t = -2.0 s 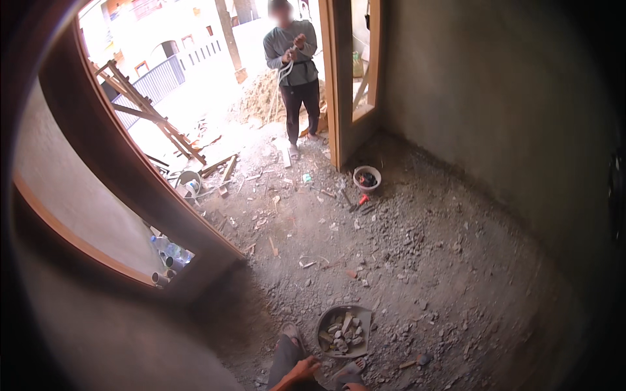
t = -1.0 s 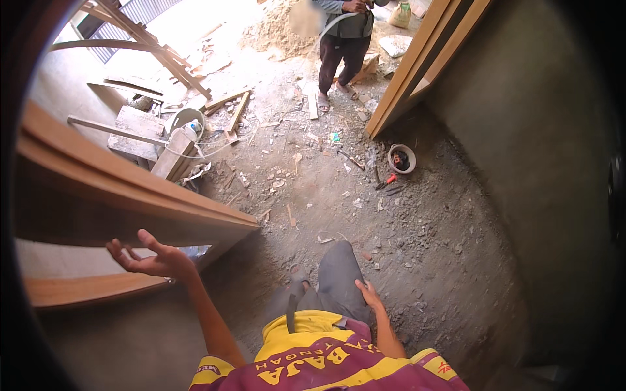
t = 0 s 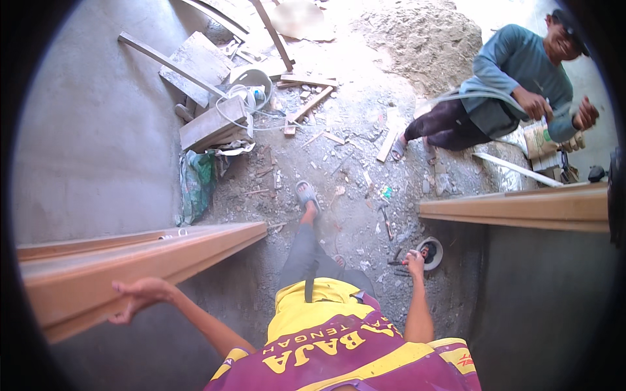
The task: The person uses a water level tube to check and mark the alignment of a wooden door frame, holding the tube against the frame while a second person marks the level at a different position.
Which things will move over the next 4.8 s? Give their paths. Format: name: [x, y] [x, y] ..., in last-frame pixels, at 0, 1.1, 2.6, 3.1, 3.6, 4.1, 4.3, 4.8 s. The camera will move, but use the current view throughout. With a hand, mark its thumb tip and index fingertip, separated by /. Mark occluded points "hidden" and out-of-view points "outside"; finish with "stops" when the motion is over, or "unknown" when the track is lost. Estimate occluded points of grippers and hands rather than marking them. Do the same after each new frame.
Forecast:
clear plastic water level tube: [430, 102] [430, 102] [430, 102] [430, 102] [430, 102] [430, 102] [395, 134] [395, 140]
left hand: [113, 279]/[112, 315] [270, 148]/[268, 151] [368, 93]/[374, 98] [378, 78]/[385, 80] [427, 67]/[432, 72] [484, 72]/[490, 73] [480, 81]/[488, 86] [484, 68]/[482, 87]
right hand: [407, 255]/[410, 251] [387, 174]/[389, 175] [318, 191]/[320, 195] [334, 187]/[333, 193] [340, 198]/[338, 204] [343, 199]/[341, 205] [332, 204]/[332, 208] [335, 209]/[335, 212]

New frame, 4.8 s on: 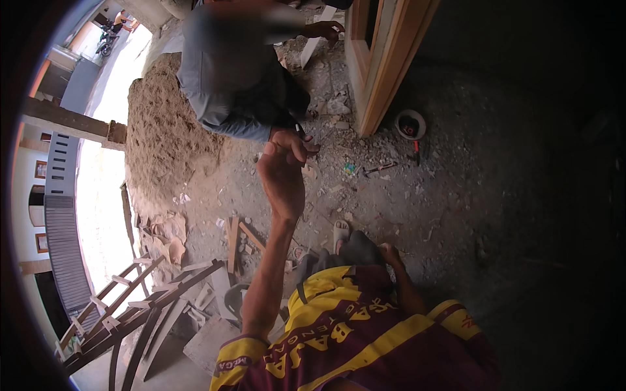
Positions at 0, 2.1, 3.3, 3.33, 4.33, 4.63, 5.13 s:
clear plastic water level tube: [313, 191] [391, 316] [317, 313] [317, 312] [296, 306] [312, 308] [296, 273]
left hand: [269, 144]/[297, 150] outside [280, 332]/[279, 330] [278, 330]/[276, 328] [246, 321]/[249, 319] [260, 326]/[260, 324] [320, 272]/[320, 272]
right hand: [379, 247]/[380, 245] [412, 212]/[413, 214] [259, 285]/[267, 284] [270, 285]/[278, 284] [332, 285]/[337, 285] [351, 272]/[355, 274] [400, 232]/[404, 237]

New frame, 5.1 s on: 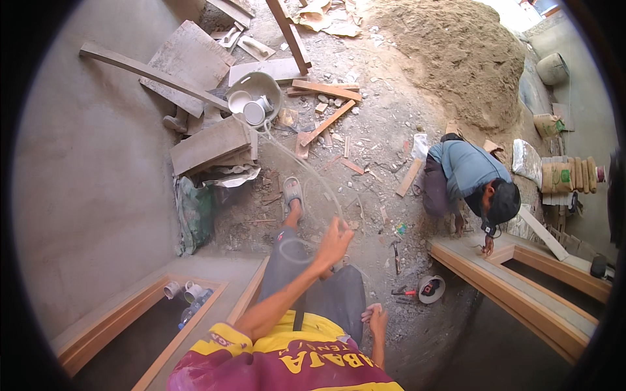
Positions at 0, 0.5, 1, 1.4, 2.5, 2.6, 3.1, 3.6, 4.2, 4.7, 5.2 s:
clear plastic water level tube: [318, 181] [372, 217] [373, 225] [340, 296] [471, 319] [478, 320] [473, 322] [478, 308] [456, 295] [449, 292] [450, 294]
left hand: [350, 232]/[344, 228] [407, 160]/[397, 148] [368, 205]/[360, 200] [254, 237]/[248, 227] [495, 349]/[502, 319] [502, 333]/[506, 311] [505, 311]/[503, 304] [490, 304]/[496, 296] [470, 292]/[478, 287] [470, 300]/[477, 297] [472, 301]/[475, 300]
right hand: [375, 306]/[368, 309] [354, 272]/[356, 273] [360, 302]/[358, 303] [386, 309]/[388, 302] [442, 333]/[443, 327] [457, 330]/[459, 323] [450, 321]/[451, 310] [469, 302]/[473, 296] [463, 295]/[471, 291] [464, 297]/[476, 300] [466, 295]/[478, 298]

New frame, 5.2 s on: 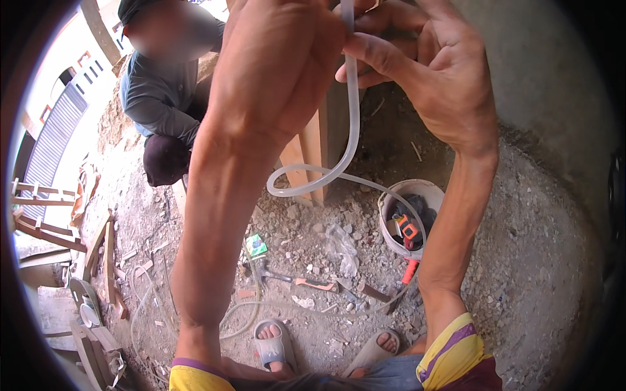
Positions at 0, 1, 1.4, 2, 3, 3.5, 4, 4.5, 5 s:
clear plastic water level tube: [328, 174] [318, 196] [321, 185] [327, 185] [330, 183] [329, 183] [327, 182] [324, 183] [327, 187]
left hand: outside outside [319, 4]/outside [320, 124]/[310, 97] [326, 127]/[314, 112] [321, 129]/[314, 112] [321, 126]/[313, 109] [320, 123]/[314, 105] [321, 122]/[314, 102]
right hand: [348, 36]/outside [348, 45]/outside [346, 48]/outside [340, 29]/[320, 13] [317, 49]/[309, 46] [328, 46]/[306, 44] [334, 47]/[309, 42] [332, 46]/[308, 34] [334, 48]/[317, 36]

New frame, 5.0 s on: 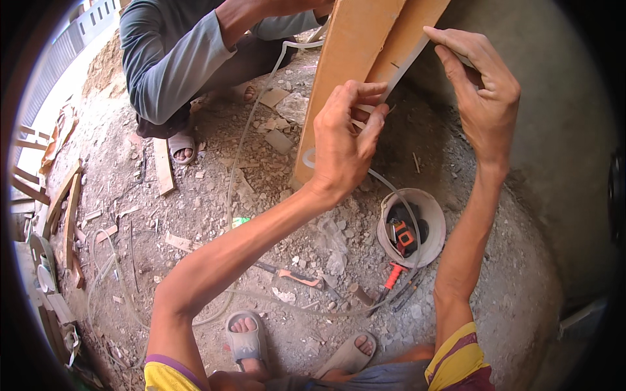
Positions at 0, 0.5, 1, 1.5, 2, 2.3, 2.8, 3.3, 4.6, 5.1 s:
clear plastic water level tube: [381, 180] [383, 180] [382, 178] [384, 177] [384, 180] [379, 182] [313, 166] [307, 167] [376, 182] [376, 181]
right hand: [445, 49]/[437, 31] [433, 49]/[429, 25] [440, 43]/[442, 10] [440, 50]/[431, 30] [444, 49]/[433, 28] [445, 48]/[439, 27] [453, 52]/[445, 29] [452, 43]/[442, 21] [445, 43]/[432, 23] [443, 44]/[433, 23]

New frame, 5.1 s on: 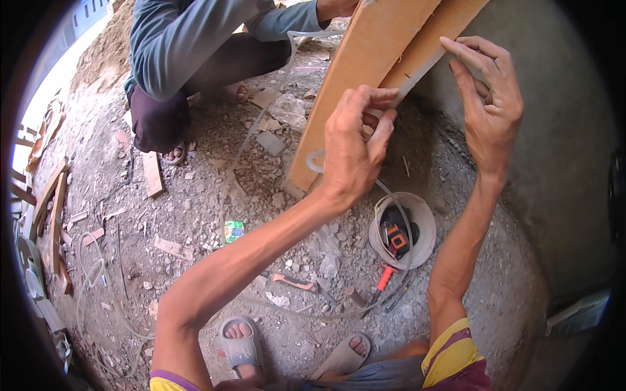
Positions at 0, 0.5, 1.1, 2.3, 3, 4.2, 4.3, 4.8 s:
right hand: [458, 61]/[451, 41] [458, 63]/[448, 39] [456, 63]/[448, 39] [468, 62]/[473, 29] [469, 61]/[486, 26] [471, 58]/[491, 29] [467, 58]/[487, 23] [463, 58]/[483, 19]

